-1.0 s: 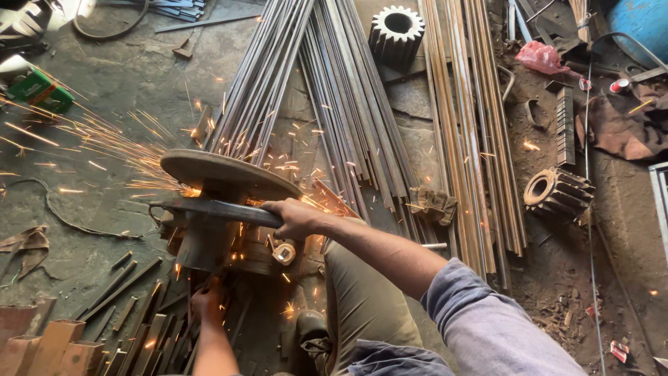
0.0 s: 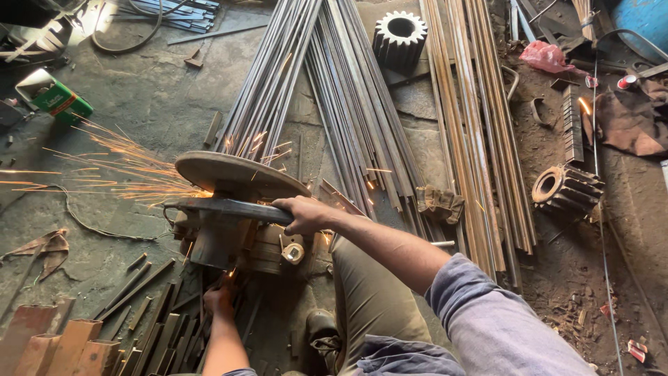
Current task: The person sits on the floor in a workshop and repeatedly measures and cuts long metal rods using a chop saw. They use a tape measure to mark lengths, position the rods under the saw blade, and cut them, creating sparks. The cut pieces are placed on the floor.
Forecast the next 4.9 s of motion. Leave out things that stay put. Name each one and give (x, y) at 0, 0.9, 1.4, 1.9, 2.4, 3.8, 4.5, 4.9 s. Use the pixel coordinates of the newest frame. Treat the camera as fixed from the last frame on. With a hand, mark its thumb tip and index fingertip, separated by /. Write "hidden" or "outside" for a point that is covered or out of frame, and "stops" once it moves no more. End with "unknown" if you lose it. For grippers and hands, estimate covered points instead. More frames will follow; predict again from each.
chop saw: (236, 209) (236, 210) (245, 217) (248, 222) (245, 219) (192, 193) (177, 197) (184, 213)
bunch of short cut steel rods: (213, 305) (213, 304) (216, 311) (220, 320) (220, 319) hidden hidden hidden
left hand: (230, 270)/(220, 283) (231, 270)/(222, 279) (236, 273)/(226, 285) (232, 288)/(228, 293) (192, 311)/(176, 318) (176, 153)/(144, 150) (198, 147)/(167, 146) (184, 165)/(167, 167)
right hand: (288, 232)/(272, 204) (291, 232)/(273, 204) (300, 236)/(282, 210) (293, 236)/(291, 211) (298, 209)/(301, 211) (417, 294)/(423, 317) (373, 272)/(371, 291) (387, 264)/(386, 285)

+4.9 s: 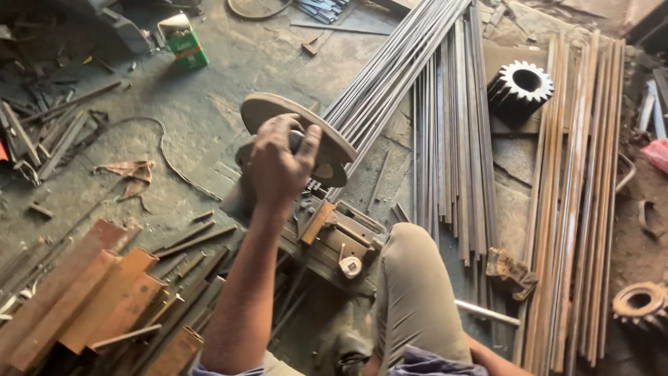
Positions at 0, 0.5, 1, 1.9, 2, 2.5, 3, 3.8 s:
chop saw: (294, 167) (316, 180) (319, 176) (325, 133) (325, 132) (313, 138) (319, 132) (320, 130)
left hand: (314, 125)/(296, 122) (298, 129)/(282, 137) (306, 144)/(285, 135) (297, 133)/(289, 133) (295, 132)/(288, 131) (282, 142)/(273, 141) (293, 140)/(286, 139) (299, 141)/(291, 141)
right hand: (431, 297)/(421, 317) (453, 259)/(435, 272) (450, 224)/(430, 232) (331, 191)/(331, 192) (331, 190)/(330, 192) (337, 168)/(332, 169) (332, 171)/(327, 173) (310, 194)/(309, 189)

